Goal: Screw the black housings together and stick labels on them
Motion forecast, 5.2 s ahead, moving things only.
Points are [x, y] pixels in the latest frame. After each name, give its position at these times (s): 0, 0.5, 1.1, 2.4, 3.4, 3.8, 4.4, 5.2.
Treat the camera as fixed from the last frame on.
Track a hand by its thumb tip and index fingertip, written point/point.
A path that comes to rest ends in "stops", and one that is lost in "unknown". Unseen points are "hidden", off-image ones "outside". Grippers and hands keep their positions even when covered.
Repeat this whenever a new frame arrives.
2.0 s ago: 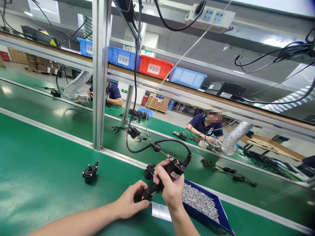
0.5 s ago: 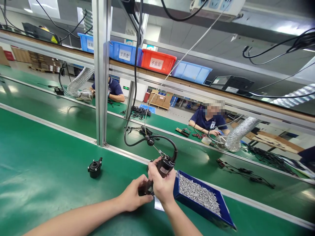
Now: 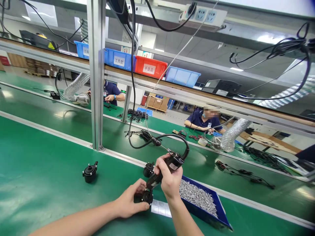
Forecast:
black electric screwdriver: [165, 170] [161, 169] [158, 169] [174, 167] [162, 167] [157, 168] [159, 170] [194, 169]
black round housing: [145, 196] [145, 197] [145, 196] hidden [137, 185] [137, 186] [138, 187] [134, 175]
right hand: [159, 159]/[161, 160] [155, 158]/[157, 159] [149, 158]/[153, 162] [161, 161]/[167, 161] [155, 161]/[158, 160] [149, 159]/[153, 161] [148, 160]/[153, 164] [192, 155]/[195, 156]

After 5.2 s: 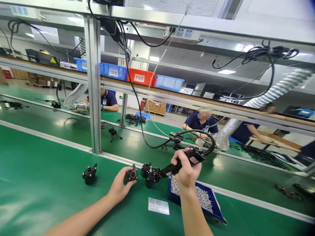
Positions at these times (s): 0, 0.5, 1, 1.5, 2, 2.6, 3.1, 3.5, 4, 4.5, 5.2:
black electric screwdriver: [181, 163] [179, 163] [170, 162] [160, 163] [156, 164] [153, 165] [153, 165] [154, 170] [148, 171] [146, 174] [145, 174]
black round housing: [131, 174] [138, 168] stops
black round housing: [90, 176] [113, 183] [138, 191] [137, 190] [137, 189] [137, 189] [137, 191] [136, 196] stops
left hand: [134, 181]/[133, 171] [89, 179]/[101, 162] [140, 203]/[139, 177] [140, 196]/[141, 188] [141, 196]/[141, 188] [141, 196]/[140, 189] [142, 198]/[140, 191] [143, 201]/[142, 193] [143, 201]/[141, 194] [144, 202]/[143, 191] [144, 202]/[144, 190]
right hand: [179, 151]/[183, 152] [176, 151]/[181, 152] [164, 153]/[167, 154] [155, 154]/[157, 156] [150, 157]/[151, 160] [146, 156]/[150, 160] [145, 155]/[149, 160] [149, 159]/[151, 161] [142, 164]/[143, 166] [138, 165]/[140, 175] [136, 166]/[139, 171]

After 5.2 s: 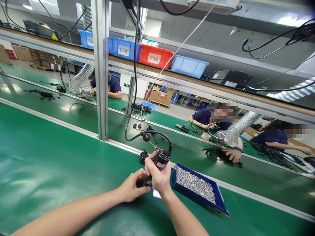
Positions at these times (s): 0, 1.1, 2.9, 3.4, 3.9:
black electric screwdriver: [156, 165] [159, 158] [173, 160] [170, 158] [165, 157]
black round housing: [144, 183] [146, 183] hidden [143, 175] [142, 175]
right hand: [147, 157]/[149, 162] [152, 149]/[154, 153] [160, 152]/[163, 153] [160, 150]/[160, 154] [156, 150]/[159, 154]

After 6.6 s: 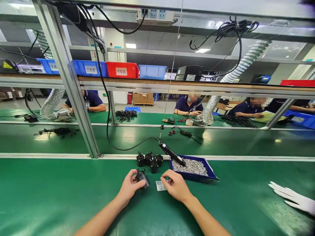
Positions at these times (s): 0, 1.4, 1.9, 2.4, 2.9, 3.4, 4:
silver label sheet: [161, 186] [159, 185] [154, 187] [147, 190] [151, 186] [147, 188] [149, 190]
right hand: [162, 179]/[162, 182] [163, 192]/[164, 183] unknown

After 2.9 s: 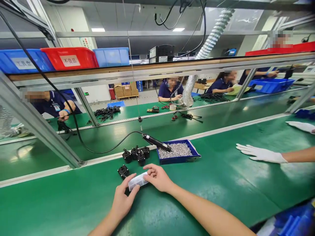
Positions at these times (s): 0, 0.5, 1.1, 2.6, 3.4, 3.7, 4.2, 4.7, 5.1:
black round housing: [124, 172] [124, 172] [124, 172] [134, 183] [136, 183] [136, 183] [136, 184] [141, 188] [129, 184]
silver label sheet: [139, 180] [135, 183] [136, 186] [150, 211] [150, 211] [150, 211] [150, 211] [150, 211] [151, 208]
small silver label: hidden hidden hidden [139, 184] [136, 189] [137, 189] [137, 189] hidden hidden
left hand: [137, 186]/[136, 176] [136, 184]/[136, 174] [137, 183]/[137, 176] [140, 191]/[133, 176] [141, 191]/[135, 176] [141, 192]/[135, 176] [141, 191]/[135, 176] [140, 196]/[143, 185] [136, 189]/[129, 186]
right hand: [144, 178]/[143, 170] [143, 180]/[140, 175] [142, 182]/[140, 181] [141, 180]/[145, 184] [137, 185]/[140, 190] [137, 185]/[141, 190] [140, 187]/[142, 191] [137, 196]/[144, 194] [156, 208]/[148, 189]

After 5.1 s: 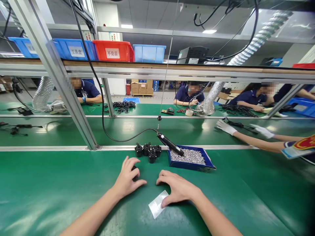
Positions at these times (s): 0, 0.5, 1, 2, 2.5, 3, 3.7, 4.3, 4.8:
black round housing: [139, 176] [125, 169] stops
silver label sheet: [158, 204] [159, 200] [159, 183] [150, 179] [152, 178] [148, 183] [144, 186] [154, 189] [153, 192]
small silver label: hidden hidden hidden hidden hidden hidden [146, 182] [160, 152] [155, 153]
left hand: [145, 182]/[139, 177] [156, 219]/[152, 201] unknown
right hand: [162, 205]/[156, 186] [160, 205]/[159, 193] [159, 186]/[159, 183] [152, 179]/[150, 179] [152, 179]/[149, 179] [151, 184]/[149, 185] [150, 183]/[147, 183] [157, 165]/[160, 156] [151, 160]/[158, 146]

